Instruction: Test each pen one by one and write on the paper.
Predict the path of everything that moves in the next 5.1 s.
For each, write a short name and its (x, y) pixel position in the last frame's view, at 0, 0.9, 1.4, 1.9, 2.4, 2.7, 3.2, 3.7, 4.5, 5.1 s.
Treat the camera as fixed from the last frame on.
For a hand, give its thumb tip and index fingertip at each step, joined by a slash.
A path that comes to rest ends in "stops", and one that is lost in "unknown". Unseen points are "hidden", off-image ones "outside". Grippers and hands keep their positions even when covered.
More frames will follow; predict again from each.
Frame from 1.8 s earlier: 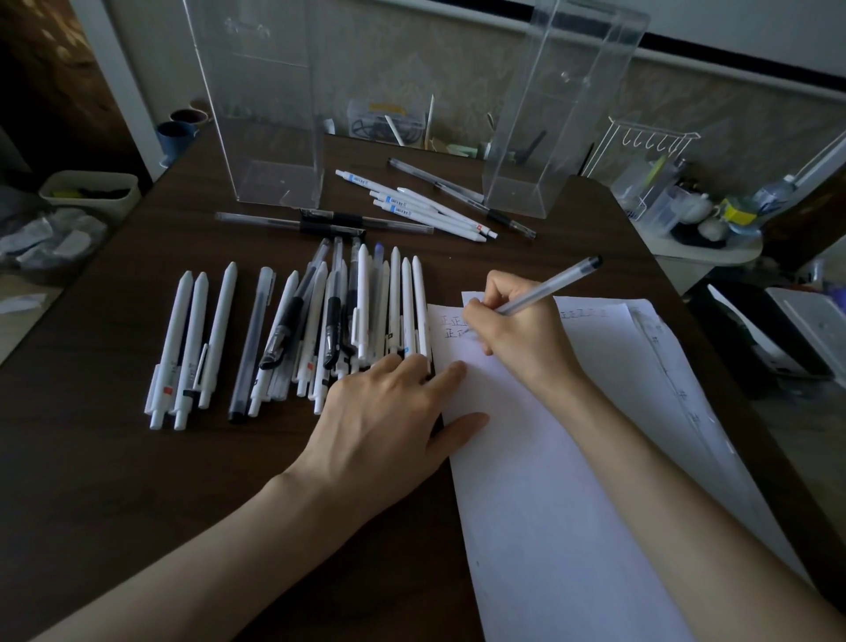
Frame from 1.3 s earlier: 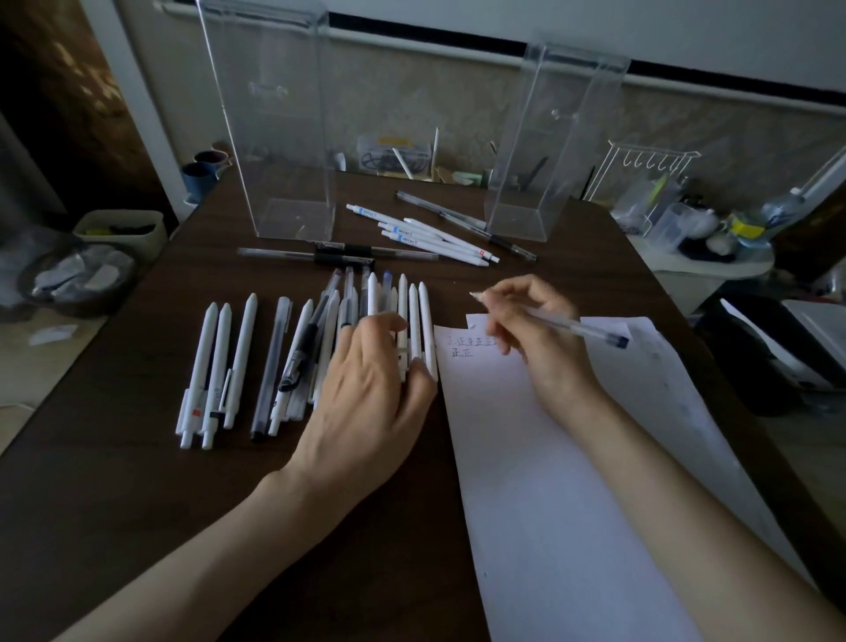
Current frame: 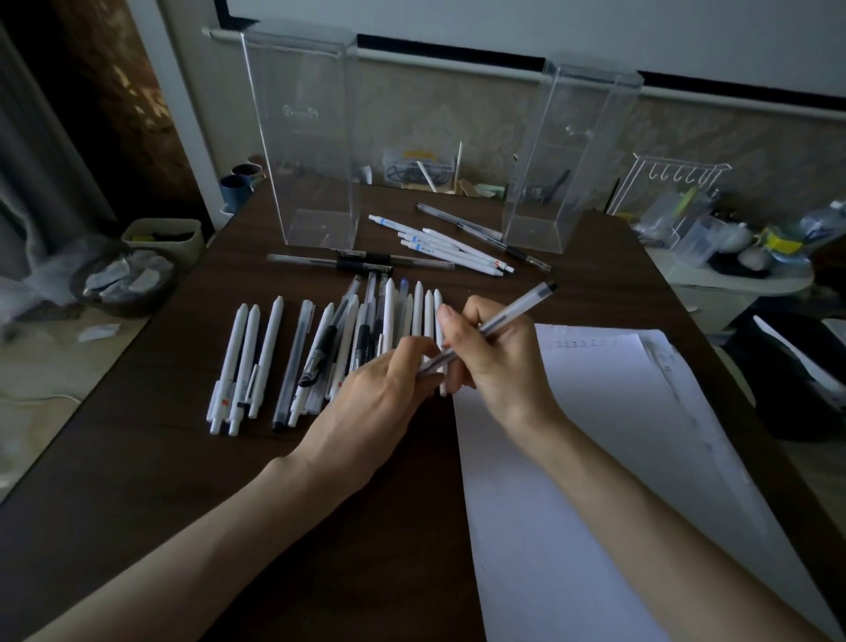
clear pen with black end plug: (486, 328) (320, 303) (299, 318) stops
clear gel pen with black grip: (328, 263) (343, 250) (457, 315) (562, 339) (558, 378) (607, 349) (559, 324) stops
white click pen with red label: (439, 338) (439, 338) (439, 338) (439, 338) (439, 338) (439, 338) (447, 331) (479, 345) (461, 335) (468, 332)
left hand: (444, 379)/(440, 352) (305, 309)/(293, 299) (467, 341)/(479, 319) (484, 378)/(474, 374) (504, 387)/(501, 382) (517, 395)/(483, 362) (517, 444)/(505, 394) (514, 446)/(501, 399) (508, 437)/(486, 390) (473, 376)/(456, 346)
right hand: (440, 311)/(453, 353) (383, 255)/(385, 250) (484, 358)/(491, 350) (498, 362)/(486, 355) (497, 365)/(519, 388) (559, 330)/(551, 343) (499, 331)/(520, 343) (502, 331)/(525, 345) (503, 336)/(521, 345) (522, 284)/(501, 339)

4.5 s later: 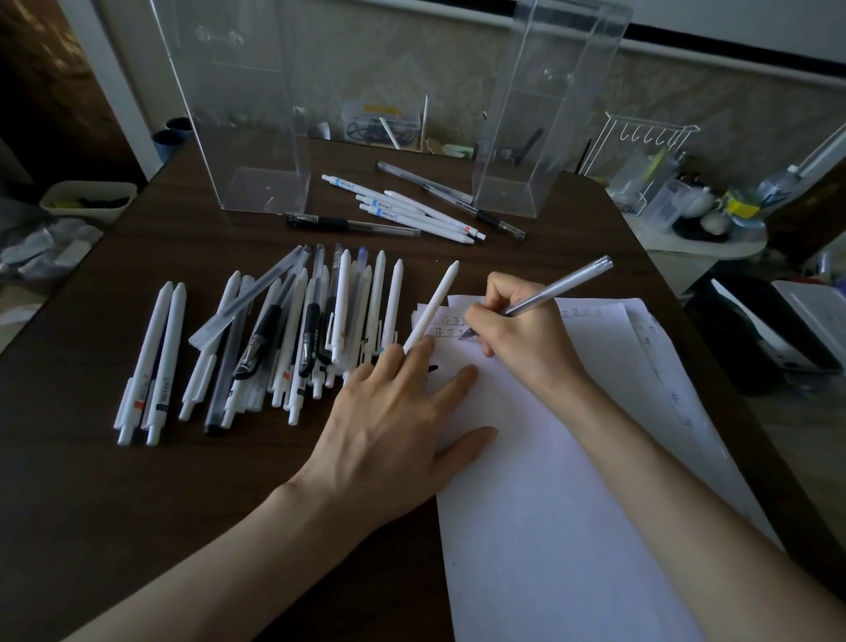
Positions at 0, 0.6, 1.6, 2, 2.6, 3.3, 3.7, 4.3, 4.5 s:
clear gel pen with black grip: (538, 298) (545, 305) (528, 313) (501, 305) (385, 325) (309, 311) stops
clear gel pen with black grip: (353, 225) (353, 225) (353, 225) (353, 225) (353, 225) (346, 226) (391, 254) (515, 332) (522, 334)
white click pen with red label: (428, 312) (436, 310) (436, 310) (422, 315) (405, 320) (325, 295) (323, 303) (354, 307) (354, 307)
bunch of white and clear pens: (271, 339) (271, 339) (271, 339) (271, 339) (255, 343) (206, 333) (190, 335) (208, 334) (208, 334)
left hand: (482, 426)/(458, 373) (443, 361)/(423, 327) (454, 360)/(441, 332) (443, 354)/(439, 341) (384, 358)/(364, 302) (374, 387)/(370, 348) (361, 340)/(347, 280) (461, 346)/(454, 342) (464, 347)/(457, 336)
right hand: (475, 312)/(496, 322) (498, 254)/(474, 318) (466, 281)/(496, 326) (421, 271)/(439, 332) (409, 312)/(395, 291) (391, 226)/(382, 204) (410, 256)/(406, 256) (481, 342)/(479, 337) (485, 343)/(483, 341)

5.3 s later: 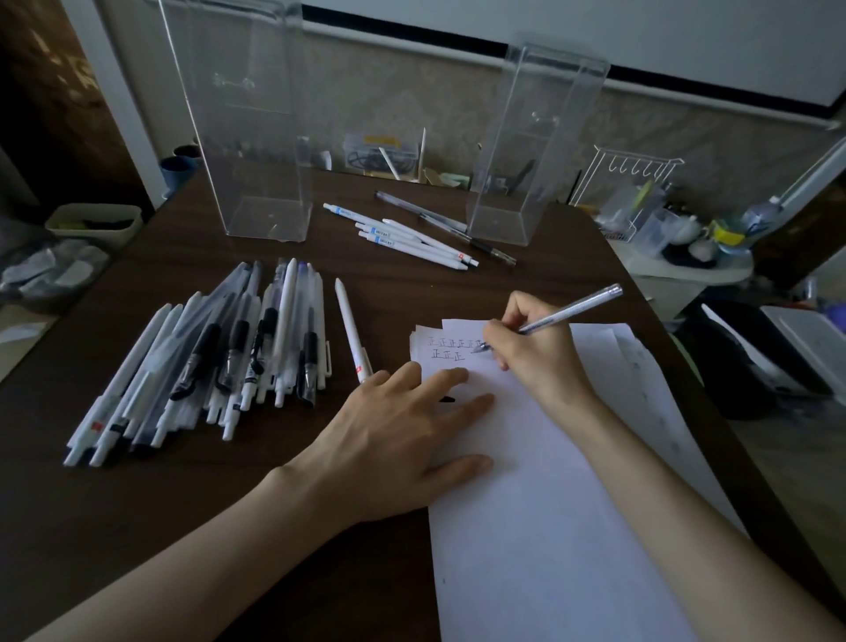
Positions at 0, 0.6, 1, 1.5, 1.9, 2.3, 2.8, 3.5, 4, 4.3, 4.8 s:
clear gel pen with black grip: (550, 318) (541, 322) (540, 324) (553, 318) (553, 332) (537, 340) (517, 347) (307, 303) (340, 320) stops
white click pen with red label: (353, 334) (353, 334) (353, 334) (353, 334) (353, 334) (353, 334) (353, 334) (353, 334) (325, 298) (359, 325) (359, 325)
white click pen with blue label: (410, 242) (410, 242) (410, 242) (410, 242) (410, 242) (410, 242) (410, 242) (410, 242) (398, 237) (421, 232) (517, 339)
left hand: (489, 455)/(486, 394) (484, 451)/(480, 395) (485, 453)/(484, 395) (452, 405)/(477, 369) (446, 369)/(431, 350) (446, 375)/(438, 356) (445, 375)/(432, 367) (317, 355)/(294, 313) (384, 375)/(362, 352) (384, 374)/(367, 349) (478, 508)/(507, 433)
right hand: (485, 327)/(511, 336) (484, 331)/(509, 339) (484, 332)/(504, 340) (480, 308)/(506, 333) (515, 289)/(488, 338) (492, 300)/(515, 339) (452, 317)/(497, 355) (421, 253)/(425, 243) (421, 251)/(423, 244) (457, 248)/(443, 233) (469, 345)/(530, 355)

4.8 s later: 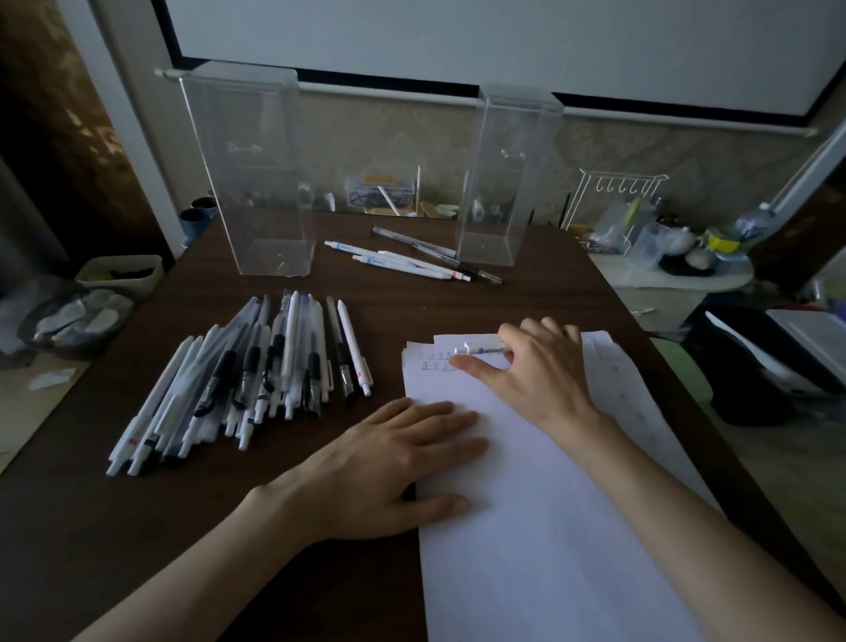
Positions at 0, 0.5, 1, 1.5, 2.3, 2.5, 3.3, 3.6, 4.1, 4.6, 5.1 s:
white click pen with blue label: (502, 349) (518, 354) (537, 326) (528, 330) (526, 329) (534, 326) (440, 361) (353, 336) (373, 339) stops
white click pen with blue label: (402, 267) (402, 267) (402, 267) (402, 267) (402, 267) (402, 267) (402, 267) (402, 267) (398, 265) (399, 268) (523, 333)
left hand: (466, 499)/(492, 432) (487, 478)/(498, 421) (485, 480)/(505, 405) (486, 477)/(503, 404) (487, 478)/(502, 404) (488, 477)/(502, 404) (467, 432)/(456, 386) (387, 401)/(361, 374) (452, 432)/(437, 389) (450, 430)/(437, 392) (460, 457)/(471, 420)
right hand: (455, 356)/(514, 363) (502, 315)/(504, 307) (471, 332)/(493, 346) (472, 340)/(491, 353) (474, 343)/(495, 354) (465, 324)/(491, 346) (444, 342)/(439, 298) (441, 357)/(424, 336) (438, 272)/(427, 266) (418, 271)/(411, 262) (461, 342)/(494, 357)

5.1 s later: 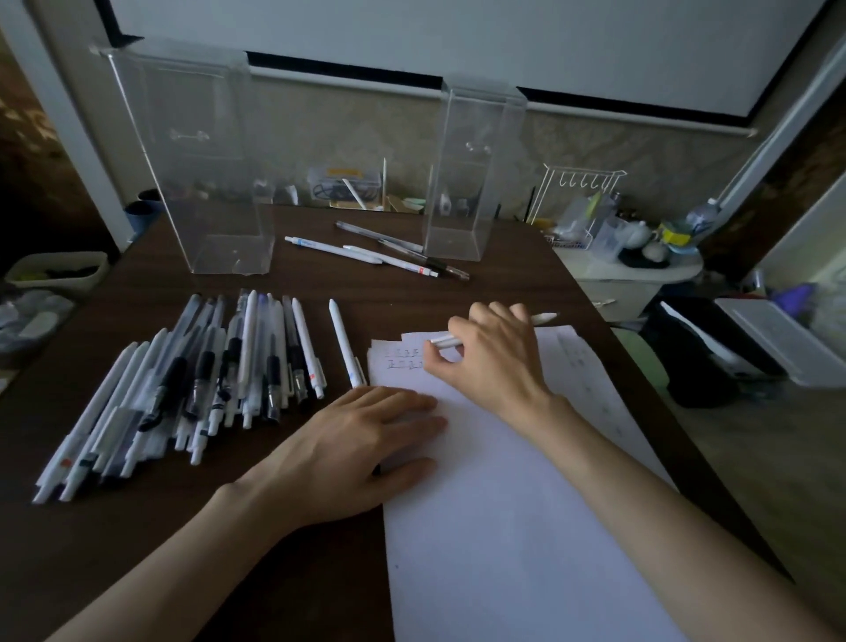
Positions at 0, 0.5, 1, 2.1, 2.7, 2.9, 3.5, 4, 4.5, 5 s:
white click pen with blue label: (492, 330) (511, 325) (499, 319) (496, 320) (428, 370) (422, 370) (327, 334) (334, 343) stops
white click pen with blue label: (333, 250) (333, 250) (333, 250) (333, 250) (333, 250) (333, 250) (333, 250) (332, 250) (356, 257) (471, 353)
left hand: (431, 459)/(441, 420) (443, 451)/(445, 400) (442, 457)/(445, 398) (442, 457)/(446, 395) (432, 443)/(432, 370) (427, 440)/(430, 391) (373, 387)/(343, 359) (421, 421)/(411, 368) (419, 420)/(406, 378) (420, 423)/(404, 384)
right hand: (430, 340)/(463, 354) (488, 282)/(459, 311) (445, 331)/(467, 345) (446, 339)/(466, 346) (446, 334)/(420, 307) (439, 347)/(408, 321) (416, 362)/(392, 353) (368, 261)/(349, 240) (377, 257)/(376, 252) (477, 347)/(466, 325)

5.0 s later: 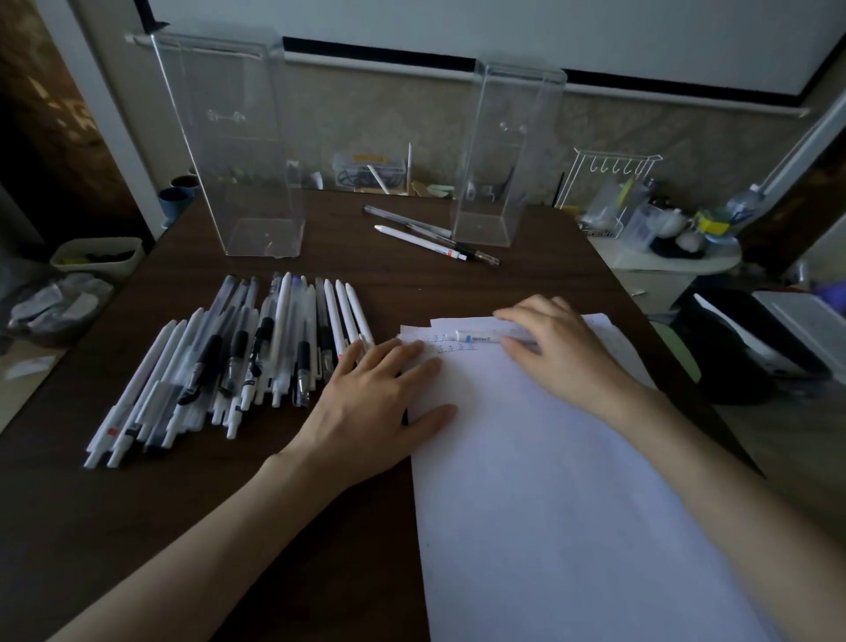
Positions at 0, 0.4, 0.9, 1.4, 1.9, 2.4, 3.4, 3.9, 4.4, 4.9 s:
white click pen with blue label: (500, 339) (513, 312) (528, 321) (561, 321) (543, 312) (547, 310) (466, 345) (451, 352) (381, 327) (390, 311)
left hand: (450, 406)/(433, 367) (462, 434)/(470, 400) (461, 433)/(472, 399) (486, 431)/(487, 390) (492, 443)/(503, 379) (492, 443)/(502, 381) (492, 430)/(469, 335) (478, 422)/(464, 373) (420, 360)/(395, 326) (447, 389)/(433, 357)
right hand: (507, 333)/(495, 310) (493, 317)/(485, 310) (464, 328)/(492, 321) (488, 301)/(503, 317) (491, 318)/(514, 329) (495, 319)/(516, 327) (489, 331)/(461, 293) (476, 339)/(442, 296) (465, 345)/(430, 329) (438, 247)/(435, 236)

